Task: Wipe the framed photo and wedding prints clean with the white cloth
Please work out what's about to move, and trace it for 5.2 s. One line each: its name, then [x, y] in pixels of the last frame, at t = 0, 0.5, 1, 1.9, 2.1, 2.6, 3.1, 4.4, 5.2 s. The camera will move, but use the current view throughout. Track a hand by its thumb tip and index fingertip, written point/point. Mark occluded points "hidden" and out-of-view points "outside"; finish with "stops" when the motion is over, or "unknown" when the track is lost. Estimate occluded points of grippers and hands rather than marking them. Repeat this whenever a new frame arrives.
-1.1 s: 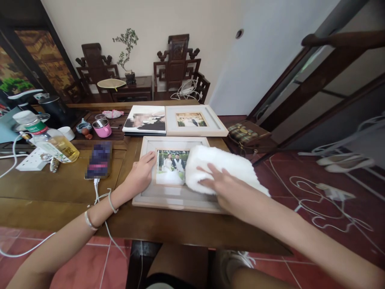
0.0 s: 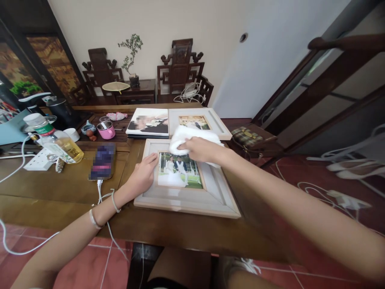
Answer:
white fluffy cloth: [192, 142] [185, 139] [228, 181] [228, 179] [212, 136] [212, 196] [202, 145] [203, 170] [191, 144]
right hand: [193, 151]/[177, 150] [183, 151]/[172, 152] [244, 200]/[212, 203] [247, 189]/[216, 185] [218, 155]/[197, 150] [231, 221]/[197, 222] [202, 164]/[184, 157] [211, 190]/[182, 189] [192, 161]/[172, 157]

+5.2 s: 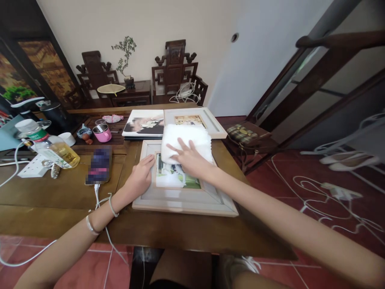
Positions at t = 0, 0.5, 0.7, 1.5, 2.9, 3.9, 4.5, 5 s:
white fluffy cloth: [186, 144] [187, 202] [186, 173] [182, 188] [210, 147] [212, 148] [222, 175] [212, 154]
left hand: [147, 170]/[158, 159] [149, 170]/[158, 159] [155, 167]/[158, 157] [156, 166]/[157, 154] [145, 174]/[158, 160] [146, 172]/[160, 160] [158, 170]/[159, 159] [156, 168]/[160, 159]
right hand: [188, 161]/[169, 158] [200, 225]/[174, 231] [191, 192]/[167, 188] [188, 216]/[164, 212] [221, 162]/[198, 166] [220, 167]/[198, 160] [231, 200]/[201, 189] [212, 170]/[194, 164]

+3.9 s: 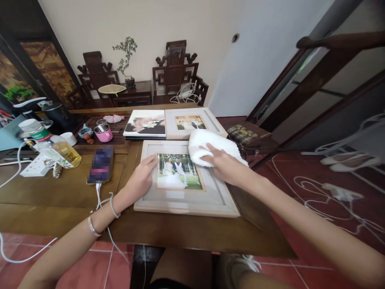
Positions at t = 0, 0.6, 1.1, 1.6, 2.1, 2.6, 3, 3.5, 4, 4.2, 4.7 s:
white fluffy cloth: [213, 149] [223, 175] [212, 154] [221, 187] [191, 182] [238, 190] [182, 190] [176, 194] [226, 181] [198, 111] [167, 138]
left hand: [147, 172]/[161, 160] [159, 170]/[160, 159] [157, 168]/[161, 159] [157, 167]/[160, 158] [153, 165]/[159, 156] [153, 165]/[159, 157] [153, 164]/[159, 157] [156, 162]/[160, 158] [157, 167]/[160, 157] stops
right hand: [221, 167]/[198, 160] [232, 200]/[202, 189] [213, 170]/[195, 164] [249, 215]/[206, 205] [198, 206]/[174, 205] [245, 219]/[222, 216] [174, 220]/[159, 208] [151, 218]/[147, 207] [224, 173]/[203, 178] [198, 131]/[179, 125] [169, 151]/[157, 153]

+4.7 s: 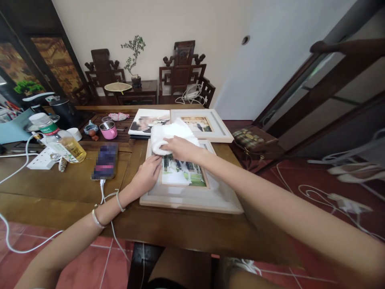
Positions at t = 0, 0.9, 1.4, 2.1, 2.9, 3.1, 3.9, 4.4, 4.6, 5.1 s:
white fluffy cloth: [173, 137] [229, 184] [225, 155] [219, 150] [217, 172] [213, 146] [210, 157] [211, 179] [214, 209] [203, 145]
right hand: [174, 151]/[162, 152] [247, 206]/[213, 204] [225, 171]/[203, 167] [217, 164]/[197, 157] [222, 194]/[194, 184] [211, 163]/[193, 155] [225, 175]/[191, 169] [230, 200]/[192, 197] [238, 233]/[198, 233] [207, 163]/[184, 157]

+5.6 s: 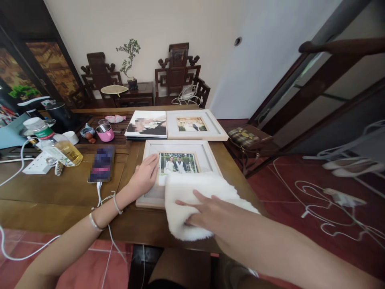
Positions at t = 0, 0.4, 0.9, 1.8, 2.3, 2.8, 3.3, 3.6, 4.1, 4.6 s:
white fluffy cloth: [202, 205] [190, 143] [194, 196] [178, 168] [227, 183] [214, 146] [229, 196] [205, 153] [178, 143] [223, 173]
left hand: [157, 167]/[160, 158] [158, 167]/[162, 157] [157, 168]/[160, 158] [155, 161]/[158, 150] [158, 169]/[161, 158] stops
right hand: [221, 226]/[181, 223] [194, 160]/[172, 155] [210, 215]/[178, 218] [170, 191]/[155, 184] [235, 208]/[204, 206] [215, 161]/[194, 156] [239, 224]/[204, 217] [202, 169]/[183, 161] [175, 155]/[162, 154] [238, 193]/[209, 195]

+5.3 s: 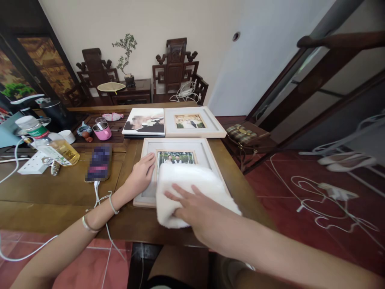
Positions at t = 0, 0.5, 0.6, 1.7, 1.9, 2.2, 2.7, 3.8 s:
white fluffy cloth: [191, 193] [209, 192] [195, 193] [195, 138] [199, 160] [207, 204] [202, 142] [192, 156]
right hand: [197, 222]/[173, 220] [218, 220]/[193, 224] [197, 219]/[178, 222] [204, 152]/[182, 148] [212, 179]/[185, 178] [234, 227]/[198, 230] [203, 158]/[185, 153] [196, 174]/[174, 169]

